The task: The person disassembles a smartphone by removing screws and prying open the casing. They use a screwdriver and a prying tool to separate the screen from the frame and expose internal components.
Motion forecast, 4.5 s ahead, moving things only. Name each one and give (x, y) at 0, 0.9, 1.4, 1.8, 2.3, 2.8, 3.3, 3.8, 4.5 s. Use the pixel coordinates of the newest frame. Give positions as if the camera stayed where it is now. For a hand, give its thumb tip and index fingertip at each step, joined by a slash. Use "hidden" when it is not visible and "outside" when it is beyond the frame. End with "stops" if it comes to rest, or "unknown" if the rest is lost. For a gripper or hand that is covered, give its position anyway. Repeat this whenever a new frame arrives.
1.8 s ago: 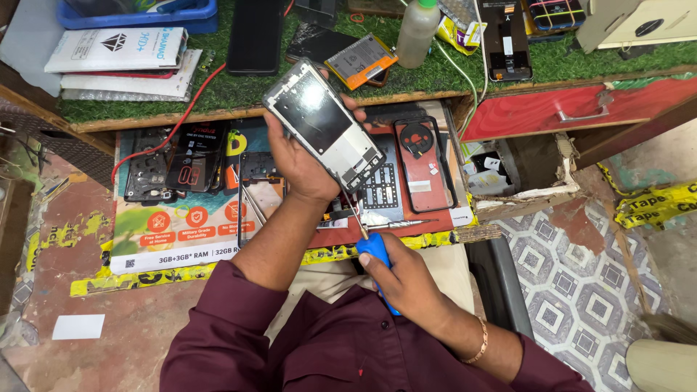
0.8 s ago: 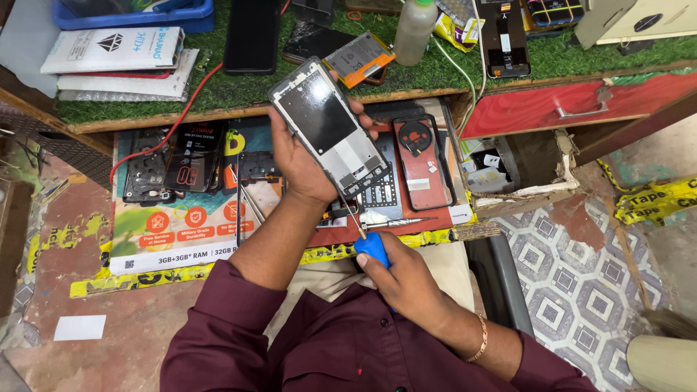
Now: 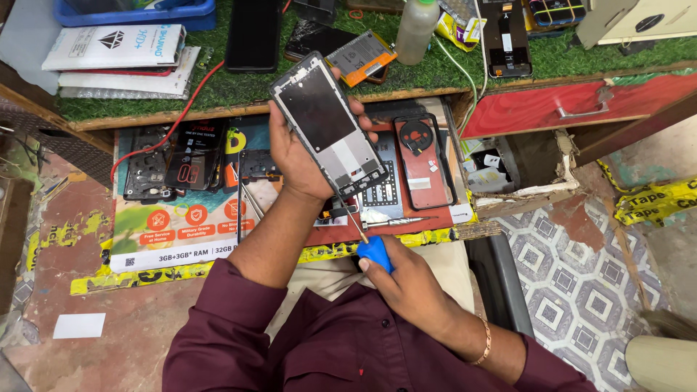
black and silver smartphone frame: (328, 125) (335, 128) (346, 138) (352, 141) (348, 136) (373, 152) (355, 138) (355, 165) (351, 158)
blue electric screwdriver tool: (376, 257) (372, 250) (367, 239) (365, 235) (364, 240) (335, 250) (374, 237) (403, 237) (464, 269)
left hand: (270, 100)/(335, 70) (273, 111)/(340, 81) (284, 117)/(359, 96) (292, 119)/(365, 95) (287, 121)/(357, 89) (322, 129)/(390, 107) (297, 108)/(359, 82) (342, 111)/(347, 104) (382, 143)/(388, 136)
right hand: (366, 262)/(371, 246) (361, 253)/(366, 237) (355, 242)/(358, 233) (354, 239)/(358, 235) (352, 243)/(356, 240) (326, 255)/(331, 240) (363, 234)/(361, 227) (397, 225)/(388, 222) (476, 226)/(442, 266)

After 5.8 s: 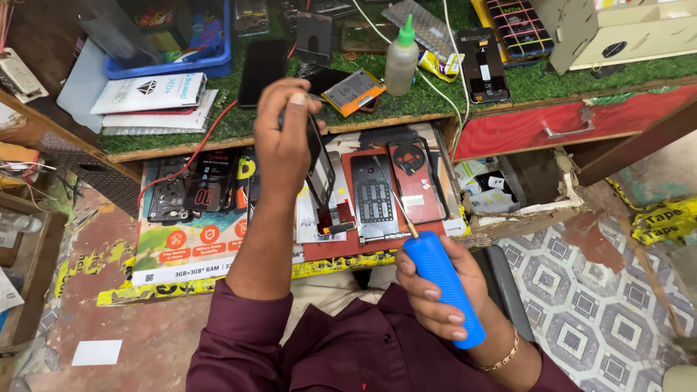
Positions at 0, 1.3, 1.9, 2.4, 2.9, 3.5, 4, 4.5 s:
black and silver smartphone frame: (317, 161) (361, 172) (360, 174) (361, 175) (351, 175) (364, 184) stops
blue electric screwdriver tool: (438, 274) (383, 251) (375, 250) (371, 251) (378, 251) (371, 247) (367, 251) (366, 253)
left hand: (298, 95)/(312, 97) (307, 141)/(342, 108) (302, 145)/(338, 118) (307, 147)/(342, 119) (298, 145)/(336, 119) (318, 153)/(359, 130) (316, 153)/(355, 133) (314, 154)/(352, 131)
right hand: (446, 235)/(416, 268) (373, 258)/(374, 241) (364, 257)/(369, 234) (361, 259)/(365, 231) (367, 261)/(376, 235) (359, 254)/(369, 230) (355, 261)/(361, 236) (354, 261)/(358, 241)

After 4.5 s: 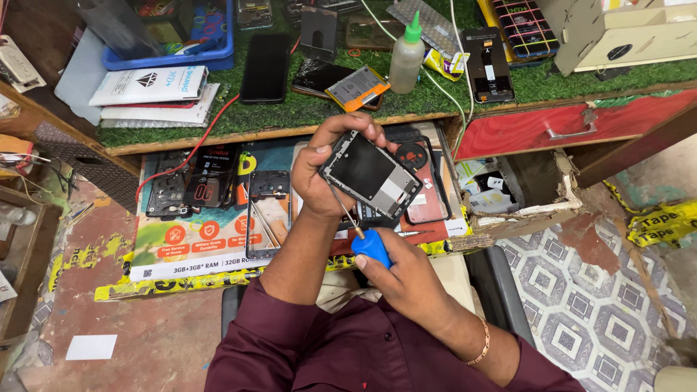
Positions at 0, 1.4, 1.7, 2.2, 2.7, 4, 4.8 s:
black and silver smartphone frame: (370, 175) (353, 168) (347, 165) (354, 171) (344, 164) (353, 169) (355, 168)
left hand: (322, 148)/(363, 125) (287, 137)/(318, 116) (280, 134)/(308, 112) (293, 139)/(326, 118) (278, 134)/(310, 111) (290, 138)/(323, 112) (290, 141)/(317, 112)
right hand: (359, 258)/(364, 237) (368, 261)/(376, 235) (369, 264)/(379, 237) (366, 260)/(377, 234) (373, 263)/(384, 237) (369, 257)/(381, 235) (375, 258)/(380, 232)

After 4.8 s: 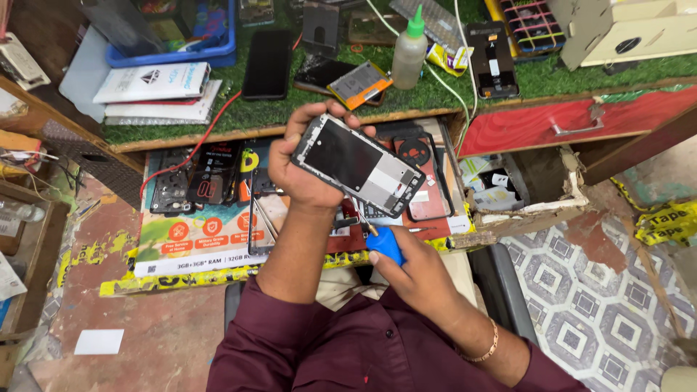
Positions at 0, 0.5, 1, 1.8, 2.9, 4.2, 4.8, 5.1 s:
black and silver smartphone frame: (357, 164) (396, 154) (389, 137) (391, 125) (383, 129) (382, 125) (396, 140) (397, 136)
blue electric screwdriver tool: (384, 247) (444, 209) (446, 220) (402, 247) (394, 240) (390, 242) (387, 240) (384, 240)
left hand: (292, 137)/(319, 107) (327, 144)/(367, 114) (327, 142)/(357, 125) (321, 141)/(349, 131) (325, 146)/(347, 130) (324, 151)/(344, 133) (335, 143)/(359, 147) (337, 142)/(360, 146)
right hand: (378, 255)/(383, 228) (455, 192)/(436, 180) (434, 225)/(438, 195) (392, 255)/(401, 239) (384, 245)/(392, 235) (379, 247)/(387, 236) (377, 245)/(385, 232) (375, 245)/(381, 233)

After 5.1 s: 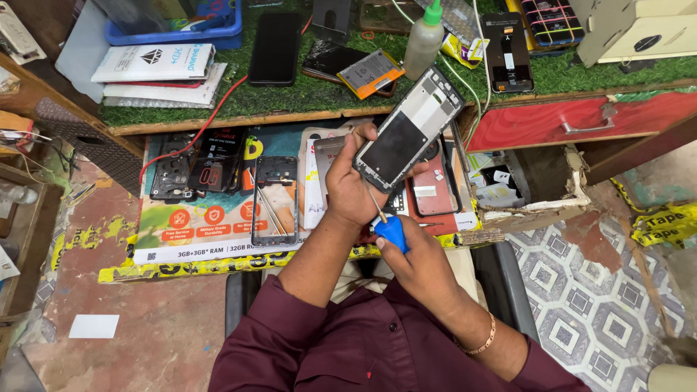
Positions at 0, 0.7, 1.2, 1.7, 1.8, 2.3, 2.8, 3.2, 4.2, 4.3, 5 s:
black and silver smartphone frame: (409, 128) (418, 139) (415, 178) (411, 183) (410, 182) (409, 190) (410, 170) (385, 126) (371, 110) (360, 108) (354, 106)
blue electric screwdriver tool: (391, 235) (420, 220) (426, 229) (430, 231) (429, 230) (433, 237) (431, 219) (429, 231) (408, 241) stops
left hand: (348, 133)/(371, 138) (365, 142)/(384, 127) (389, 142)/(406, 118) (388, 128)/(394, 123) (384, 122)/(391, 115) (308, 75)/(323, 74) (392, 147)/(421, 176) (353, 111)/(405, 125) (335, 105)/(395, 107) (328, 110)/(387, 102) (321, 109)/(382, 103)
right hand: (382, 239)/(388, 227) (417, 214)/(410, 195) (423, 216)/(409, 209) (427, 219)/(409, 215) (428, 216)/(408, 213) (432, 222)/(410, 221) (433, 203)/(412, 200) (419, 240)/(428, 208) (397, 253)/(402, 231) (396, 254)/(400, 232) (400, 251)/(407, 222)

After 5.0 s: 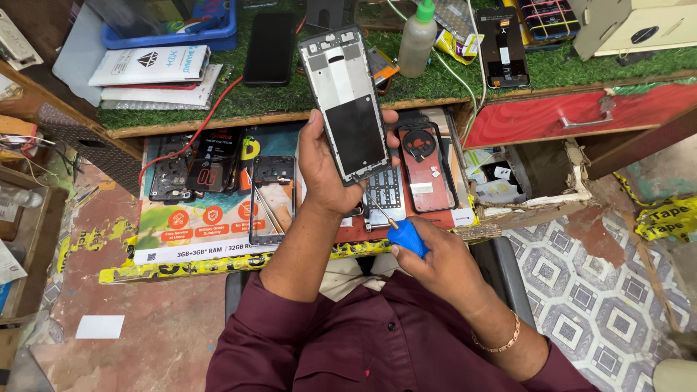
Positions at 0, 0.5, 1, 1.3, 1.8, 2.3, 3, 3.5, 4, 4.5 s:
black and silver smartphone frame: (345, 106) (340, 104) (325, 108) (327, 113) (349, 119) (346, 119) (341, 119) (360, 128) (367, 135) (349, 126)
blue electric screwdriver tool: (406, 240) (406, 239) (393, 247) (386, 245) (386, 238) (384, 240) (384, 242) (383, 235) (384, 235) (383, 248)
left hand: (313, 110)/(374, 102) (308, 110)/(369, 99) (287, 130)/(358, 103) (290, 132)/(358, 103) (309, 137)/(380, 110) (309, 140)/(377, 115) (304, 137)/(373, 113) (319, 143)/(396, 130) (328, 153)/(400, 132) (306, 137)/(382, 122)
right hand: (396, 251)/(403, 221) (395, 249)/(404, 223) (383, 256)/(386, 237) (377, 253)/(381, 232) (376, 246)/(382, 228) (374, 246)/(379, 229) (374, 250)/(377, 234) (372, 243)/(375, 225) (373, 242)/(376, 226) (372, 255)/(375, 232)

